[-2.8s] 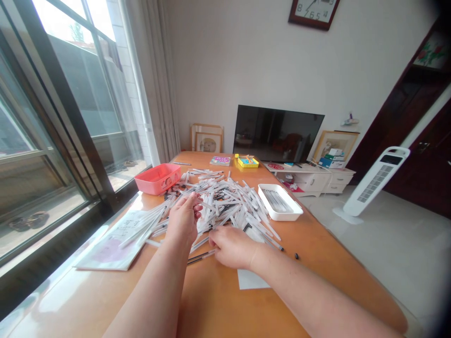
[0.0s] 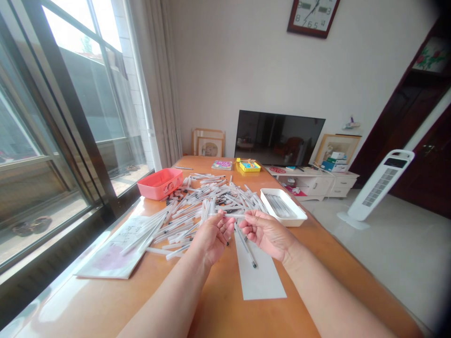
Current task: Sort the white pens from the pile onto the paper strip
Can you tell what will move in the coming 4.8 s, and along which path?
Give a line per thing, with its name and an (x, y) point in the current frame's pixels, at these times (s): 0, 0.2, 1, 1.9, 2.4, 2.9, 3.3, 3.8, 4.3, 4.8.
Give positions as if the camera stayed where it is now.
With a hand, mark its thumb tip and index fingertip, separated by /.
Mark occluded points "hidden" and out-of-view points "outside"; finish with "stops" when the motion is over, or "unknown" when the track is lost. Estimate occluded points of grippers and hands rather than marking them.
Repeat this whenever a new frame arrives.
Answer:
translucent white pen barrel: (231, 216) (234, 215) (229, 216) (229, 213) (231, 214) (233, 214) (235, 213) (236, 212) stops
right hand: (246, 217)/(246, 217) (259, 212)/(258, 215) (296, 250)/(301, 252) (244, 216)/(244, 216) (244, 218)/(244, 217) (246, 211)/(246, 220) (246, 214)/(247, 220) (249, 210)/(247, 223) (250, 210)/(251, 225) (250, 209)/(248, 221)

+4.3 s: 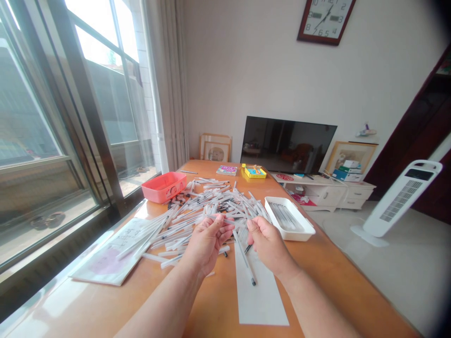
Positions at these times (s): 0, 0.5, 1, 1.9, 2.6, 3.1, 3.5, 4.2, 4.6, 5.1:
translucent white pen barrel: (236, 222) (238, 221) (238, 221) (236, 222) (237, 224) (253, 221) (254, 223) (234, 235) (238, 234) (241, 230)
left hand: (225, 217)/(225, 218) (224, 215)/(224, 214) (224, 216)/(225, 213) (222, 212)/(227, 217) (224, 216)/(228, 219) (197, 239)/(200, 238) (199, 249)/(202, 244) (195, 237)/(200, 236) (198, 244)/(201, 243) (200, 238)/(202, 239)
right hand: (251, 221)/(252, 238) (251, 219)/(248, 233) (252, 220)/(251, 235) (248, 223)/(248, 236) (250, 222)/(250, 224) (263, 218)/(267, 220) (263, 219)/(268, 224) (245, 230)/(248, 235) (248, 229)/(251, 233) (252, 224)/(254, 230)

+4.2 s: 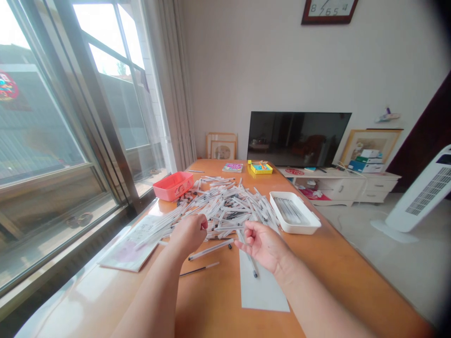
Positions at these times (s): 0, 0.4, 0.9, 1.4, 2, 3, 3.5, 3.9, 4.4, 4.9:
translucent white pen barrel: (236, 227) (240, 227) (243, 223) (246, 216) (240, 216) (233, 223) (235, 222) (233, 222) (235, 221) (239, 215)
left hand: (201, 231)/(205, 229) (203, 236)/(207, 236) (206, 231)/(207, 232) (224, 219)/(224, 222) (222, 214)/(222, 220) (224, 213)/(225, 213) (227, 214)/(227, 216) (225, 212)/(224, 213) stops
right hand: (247, 223)/(250, 227) (249, 222)/(253, 226) (253, 218)/(256, 223) (260, 210)/(261, 217) (255, 214)/(256, 218) (241, 227)/(241, 228) (247, 226)/(244, 226) (243, 227)/(242, 227) (244, 228)/(243, 227) (253, 217)/(252, 216)

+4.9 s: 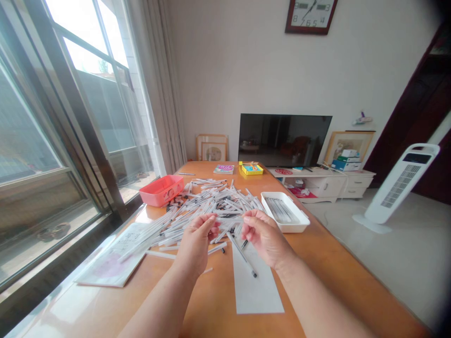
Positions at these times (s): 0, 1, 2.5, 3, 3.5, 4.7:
left hand: (217, 217)/(217, 217) (217, 217)/(215, 220) (218, 215)/(216, 220) (216, 215)/(214, 219) (216, 214)/(213, 219) (206, 210)/(205, 215)

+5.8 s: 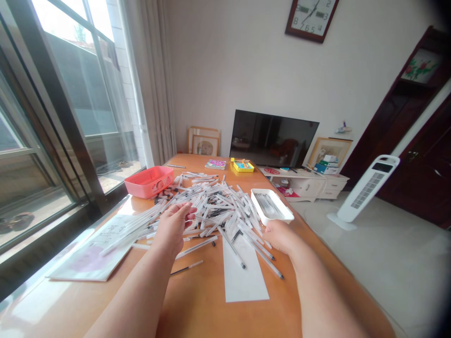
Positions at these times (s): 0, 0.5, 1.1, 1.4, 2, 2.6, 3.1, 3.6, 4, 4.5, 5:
translucent white pen barrel: hidden hidden (210, 219) (209, 220) (213, 225) (213, 223) (215, 227) (215, 227) (218, 224) (233, 236) (232, 232)
thin black ink refill: hidden hidden hidden hidden hidden hidden hidden (246, 227) (237, 233) (266, 201) (245, 217)
left hand: (195, 202)/(192, 205) (202, 205)/(199, 209) (217, 213)/(216, 221) (216, 214)/(215, 222) (220, 217)/(218, 226) (220, 217)/(218, 226) (221, 218)/(220, 228) (224, 219)/(223, 229) (223, 217)/(227, 220) (239, 237)/(239, 244) (239, 237)/(239, 245)
right hand: (264, 239)/(270, 242) (268, 241)/(273, 242) (241, 247)/(245, 251) (233, 249)/(238, 257) (247, 245)/(246, 248) (246, 252)/(247, 253) (254, 247)/(256, 249) (259, 240)/(251, 231) (245, 244)/(237, 236) (258, 207)/(258, 212) (247, 218)/(245, 220)

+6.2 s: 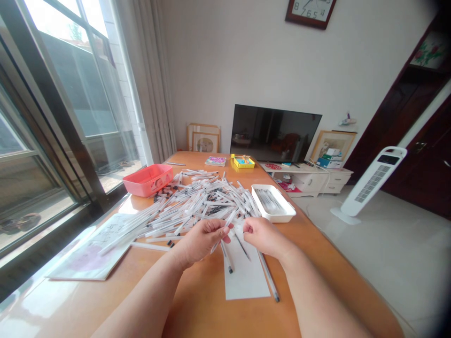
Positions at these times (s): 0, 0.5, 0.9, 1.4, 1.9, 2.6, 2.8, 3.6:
left hand: (233, 229)/(230, 242) (234, 232)/(233, 242) (235, 234)/(235, 243) (235, 233)/(235, 242) (236, 234)/(238, 241) stops
right hand: (249, 236)/(247, 236) (246, 214)/(244, 212) (246, 213)/(243, 212) (245, 213)/(242, 212) (244, 215)/(241, 213) (243, 217)/(247, 224) (244, 214)/(244, 222) (244, 213)/(243, 222)

